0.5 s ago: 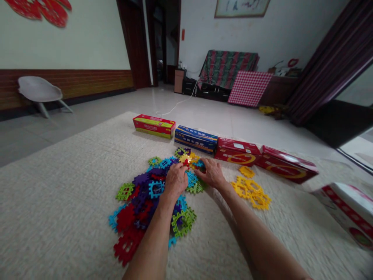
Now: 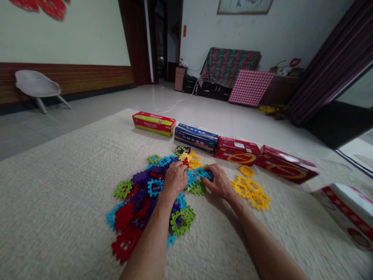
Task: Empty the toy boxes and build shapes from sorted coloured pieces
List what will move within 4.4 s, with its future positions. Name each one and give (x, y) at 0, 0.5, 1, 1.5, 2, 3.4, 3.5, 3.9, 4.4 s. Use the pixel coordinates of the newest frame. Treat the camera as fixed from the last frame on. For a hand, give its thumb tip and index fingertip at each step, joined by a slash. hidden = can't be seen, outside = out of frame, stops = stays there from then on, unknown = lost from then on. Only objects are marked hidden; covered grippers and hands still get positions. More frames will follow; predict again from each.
yellow toothed tile: (186, 157) (186, 157) (185, 158) (194, 159) (235, 172) hidden hidden hidden hidden
yellow toothed tile: (194, 158) (194, 158) (194, 158) (194, 158) (194, 158) (194, 157) (193, 156) (199, 153) (252, 185)
right hand: (205, 178)/(203, 172) (199, 164)/(194, 160) (190, 163)/(186, 159) (196, 164)/(195, 160) (238, 178)/(237, 174) (191, 161)/(193, 157) (192, 158)/(194, 158) (203, 157)/(201, 151) (253, 186)/(250, 180)

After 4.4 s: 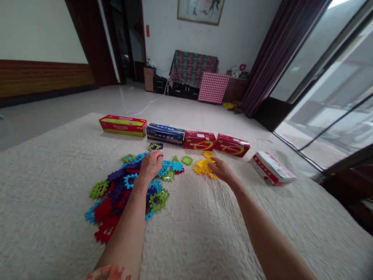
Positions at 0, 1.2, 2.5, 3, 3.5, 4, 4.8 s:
green toothed tile: (187, 160) (177, 162) stops
yellow arch-frame tile: (208, 155) (208, 155) (209, 155) (210, 164) hidden hidden hidden
solid yellow square tile: hidden (211, 179) (211, 179) (211, 179) (212, 176) (218, 172) (225, 181)
yellow pyramid piece: hidden hidden hidden hidden hidden (210, 170) (208, 180)
left hand: (160, 157)/(165, 156) (191, 165)/(193, 162) (197, 158)/(200, 157) (197, 158)/(200, 157) (207, 163)/(209, 160) (205, 161)/(208, 157) (205, 165)/(208, 162)
right hand: (210, 163)/(208, 160) (221, 178)/(222, 175) (209, 158)/(209, 154) (213, 165)/(212, 159) (206, 185)/(205, 163) (211, 178)/(212, 160) (223, 167)/(221, 161)

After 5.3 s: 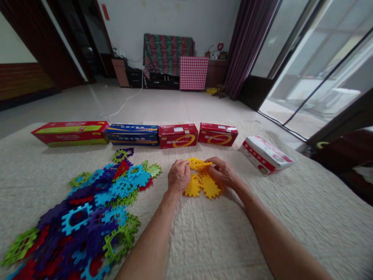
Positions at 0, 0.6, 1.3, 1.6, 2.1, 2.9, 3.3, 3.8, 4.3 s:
solid yellow square tile: (202, 165) (217, 162) (221, 156) (221, 156) (221, 156) (221, 156) (221, 156) hidden hidden
yellow cut-out tile: hidden (202, 163) (202, 163) (202, 164) (207, 159) (206, 162) (206, 161) (221, 155) (221, 155)
right hand: (209, 166)/(205, 163) (220, 168)/(215, 158) (209, 165)/(206, 159) (200, 169)/(201, 165) (209, 160)/(207, 153) (208, 165)/(203, 160) (209, 166)/(203, 160) (226, 160)/(220, 151) (217, 158)/(220, 150)

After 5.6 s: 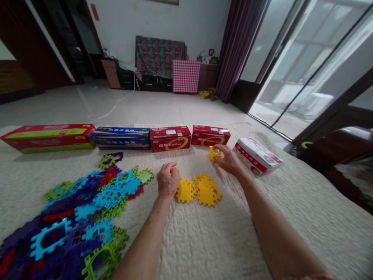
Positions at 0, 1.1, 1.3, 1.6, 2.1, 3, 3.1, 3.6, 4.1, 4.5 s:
solid yellow square tile: (206, 195) (206, 195) (206, 195) (206, 195) (206, 195) (206, 197) (205, 197) (219, 177) stops
right hand: (214, 157)/(210, 150) (210, 159)/(213, 149) (211, 159)/(213, 149) (216, 156)/(218, 149) (207, 197)/(206, 179) (208, 206)/(203, 190) (207, 204)/(202, 189) (218, 184)/(217, 174) (214, 180)/(221, 170) (216, 181)/(221, 171)

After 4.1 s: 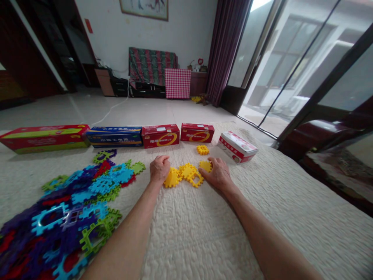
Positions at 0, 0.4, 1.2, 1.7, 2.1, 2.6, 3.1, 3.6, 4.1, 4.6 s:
solid yellow square tile: (206, 166) (206, 165) (203, 147) (201, 148) (201, 148) (201, 148) (201, 148) (201, 148) hidden hidden
yellow open-frame tile: (196, 180) (196, 180) (196, 180) (196, 180) (195, 178) (196, 179) (205, 165) (206, 149) (202, 148) (202, 147)
right hand: (201, 168)/(207, 160) (203, 169)/(207, 160) (201, 149)/(205, 145) (196, 155)/(195, 155) (192, 183)/(192, 165) (198, 186)/(195, 174) (205, 170)/(206, 162) (204, 155)/(208, 149) (202, 149)/(206, 144) (192, 181)/(192, 167)

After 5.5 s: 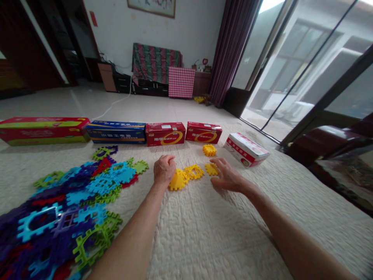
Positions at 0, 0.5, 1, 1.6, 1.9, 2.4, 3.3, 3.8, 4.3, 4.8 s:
solid yellow square tile: (212, 169) (212, 169) (213, 169) (211, 147) stops
yellow open-frame tile: (195, 172) (195, 172) (195, 172) (195, 172) (195, 172) (195, 172) (195, 172) (196, 171) (200, 165) (204, 166)
yellow arch-frame tile: hidden hidden hidden hidden hidden hidden hidden (194, 173) (199, 167) (190, 176)
right hand: (215, 178)/(209, 162) (209, 174)/(211, 163) (213, 175)/(215, 167) (207, 150)/(213, 144) (213, 151)/(216, 146) (209, 156)/(213, 149) (209, 150)/(212, 145) (197, 177)/(195, 169) (201, 169)/(204, 175) (206, 167)/(205, 168)

